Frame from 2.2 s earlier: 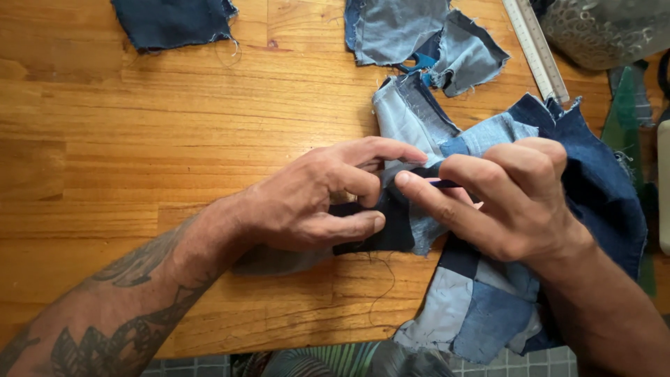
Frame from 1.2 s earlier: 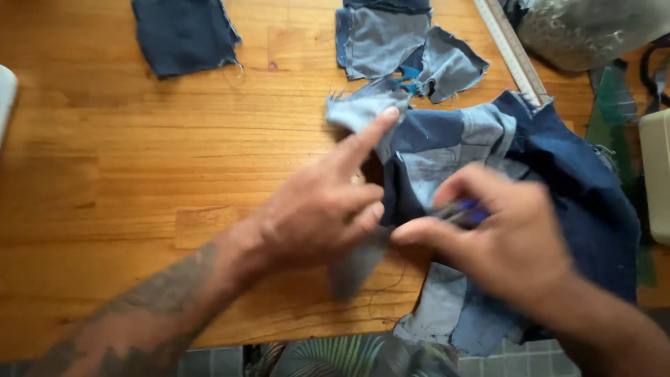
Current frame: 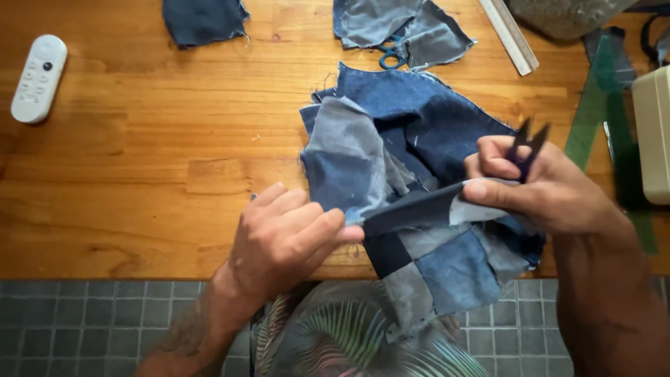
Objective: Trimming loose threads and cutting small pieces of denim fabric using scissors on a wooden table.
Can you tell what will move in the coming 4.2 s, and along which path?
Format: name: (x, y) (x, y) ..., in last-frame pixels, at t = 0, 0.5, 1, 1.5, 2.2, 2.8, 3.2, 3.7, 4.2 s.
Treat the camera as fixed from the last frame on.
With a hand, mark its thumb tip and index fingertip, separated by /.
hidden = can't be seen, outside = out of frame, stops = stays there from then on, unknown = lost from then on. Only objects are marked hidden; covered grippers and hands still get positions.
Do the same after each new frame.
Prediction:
patchwork denim fabric: (414, 194) (421, 181) (416, 172) (411, 173) (413, 184) (415, 186) (418, 184) (421, 183) (427, 181)
purple-handled thread snips: (523, 155) (538, 169) (409, 257) (418, 253) (415, 253) (416, 253) (452, 225) (482, 197) (497, 219)
left hand: (366, 231)/(317, 240) (390, 220)/(372, 233) (381, 245)/(384, 238) (378, 251)/(381, 242) (381, 258)/(380, 252) (381, 260)/(380, 252) (411, 255)/(385, 251) (379, 235)/(384, 247) (399, 231)/(413, 227)
right hand: (467, 191)/(514, 180) (507, 161)/(534, 163) (422, 262)/(389, 293) (427, 251)/(413, 286) (422, 249)/(414, 284) (422, 251)/(418, 286) (418, 214)/(433, 237) (456, 191)/(439, 191) (479, 200)/(480, 244)

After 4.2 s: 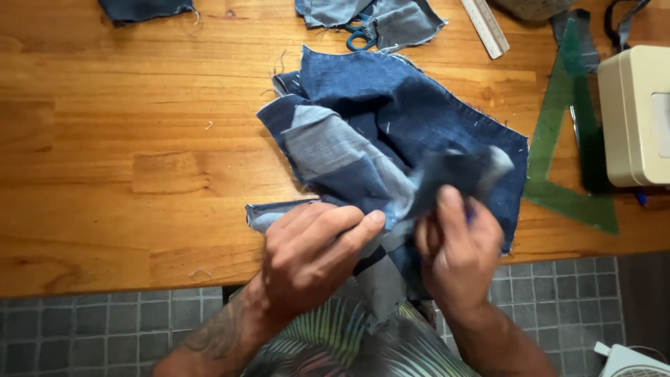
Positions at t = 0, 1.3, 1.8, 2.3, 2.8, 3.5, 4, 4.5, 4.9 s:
purple-handled thread snips: (468, 209) (395, 248) (396, 248) (395, 248) (408, 263) (488, 207) (455, 219) (405, 234) (403, 232)
left hand: (366, 228)/(381, 222) (364, 242)/(377, 224) (366, 240)/(376, 224) (365, 240)/(376, 224) (371, 247)/(371, 216) (371, 229)/(367, 224) (361, 232)/(375, 228) (372, 244)/(378, 235) (371, 241)/(379, 233)
right hand: (449, 191)/(451, 235) (409, 248)/(400, 292) (407, 248)/(402, 297) (405, 249)/(403, 296) (376, 259)/(388, 270) (454, 186)/(456, 224) (463, 204)/(435, 238) (414, 237)/(408, 279) (412, 236)/(405, 278)

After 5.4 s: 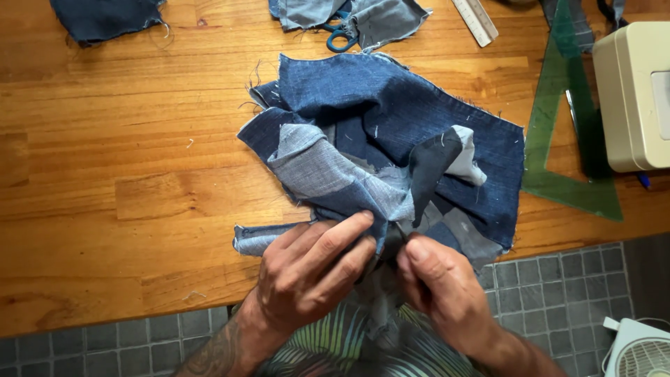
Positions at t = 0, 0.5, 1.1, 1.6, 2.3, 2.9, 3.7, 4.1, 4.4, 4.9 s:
purple-handled thread snips: (404, 239) (422, 218) (465, 177) (391, 242) (388, 241) (423, 208) (455, 188) (378, 250) (375, 238) (373, 237)
left hand: (363, 256)/(371, 243) (388, 228)/(358, 253) (377, 235)/(357, 239) (377, 242)/(361, 240) (377, 242)/(362, 240) (353, 230)/(336, 256) (370, 219)/(341, 254) (368, 225)/(341, 253) (364, 226)/(341, 251) (360, 227)/(342, 250)
right hand: (416, 246)/(412, 286) (389, 211)/(408, 236) (445, 182)/(454, 210) (402, 240)/(397, 280) (398, 238)/(409, 283) (389, 204)/(425, 236) (436, 191)/(433, 215) (387, 253)/(390, 294) (383, 239)/(397, 283) (379, 238)/(404, 283)

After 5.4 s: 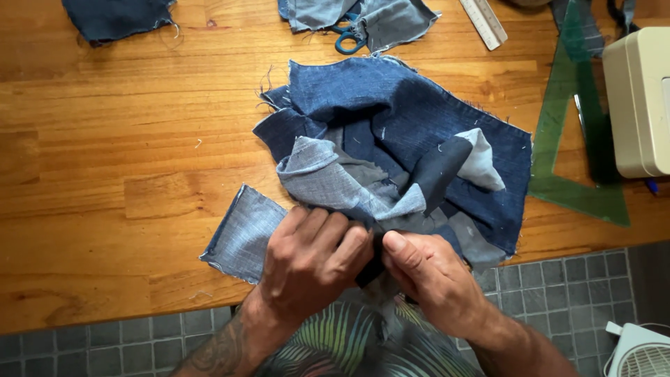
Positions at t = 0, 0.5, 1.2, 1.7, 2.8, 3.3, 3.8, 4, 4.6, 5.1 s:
purple-handled thread snips: (381, 237) (381, 239) (385, 235) (382, 226) (400, 211) (385, 222) (385, 220) (393, 219) (492, 146) (469, 169)
left hand: (371, 227)/(347, 252) (366, 223)/(347, 251) (370, 228)/(348, 253) (371, 226)/(348, 252) (371, 230)/(350, 253) (370, 228)/(349, 253) (371, 229)/(349, 252) (369, 227)/(349, 251) (352, 228)/(332, 264) (416, 234)/(365, 223)
right hand: (390, 238)/(413, 282) (391, 241)/(413, 283) (393, 237)/(416, 277) (388, 231)/(415, 272) (406, 216)/(418, 269) (391, 228)/(423, 269) (390, 227)/(425, 267) (400, 224)/(423, 265) (453, 136)/(451, 151) (437, 169)/(444, 200)

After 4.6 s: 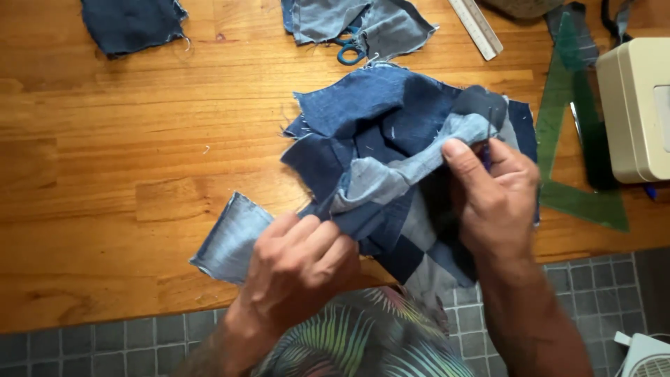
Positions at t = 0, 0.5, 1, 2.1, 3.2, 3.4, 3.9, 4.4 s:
patchwork denim fabric: (403, 178) (406, 179) (408, 178) (415, 192) (402, 184) (398, 184) stops
purple-handled thread snips: (487, 152) (464, 174) (480, 173) (433, 187) (445, 148) (439, 148) (439, 140) (472, 185)
left hand: (352, 231)/(332, 266) (413, 236)/(364, 225) (377, 219)/(359, 223) (367, 238)/(382, 145) (352, 207)/(357, 187) (358, 196)/(334, 204) (347, 187)/(342, 199) (352, 199)/(351, 179)
right hand: (449, 143)/(447, 157) (434, 174)/(441, 203) (451, 174)/(450, 201) (384, 197)/(392, 159) (401, 152)/(426, 164) (398, 148)/(423, 172) (394, 144)/(416, 165) (399, 205)/(436, 181)

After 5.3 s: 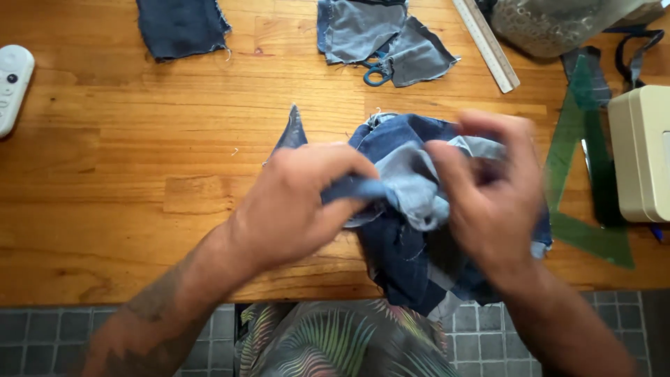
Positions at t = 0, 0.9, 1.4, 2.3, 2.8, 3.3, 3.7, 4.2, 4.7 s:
patchwork denim fabric: (419, 204) (419, 215) (411, 223) (403, 211) (381, 213) (368, 212) (370, 214) (372, 212) (376, 213)
purple-handled thread snips: (488, 170) (467, 184) (458, 206) (419, 237) (397, 254) (399, 252) (398, 254) (395, 259) (395, 260)
left hand: (376, 191)/(374, 185) (379, 167)/(386, 186) (369, 179)/(377, 182) (353, 225)/(354, 233) (346, 267)/(350, 251) (333, 276)/(345, 250) (333, 278)/(347, 252) (335, 284)/(350, 252) (336, 277)/(350, 249)
right hand: (435, 141)/(461, 121) (437, 181)/(423, 198) (418, 211)/(407, 203) (490, 238)/(453, 240) (410, 270)/(384, 291) (409, 265)/(396, 299) (409, 270)/(390, 302) (407, 268)/(400, 303) (406, 272)/(400, 303)

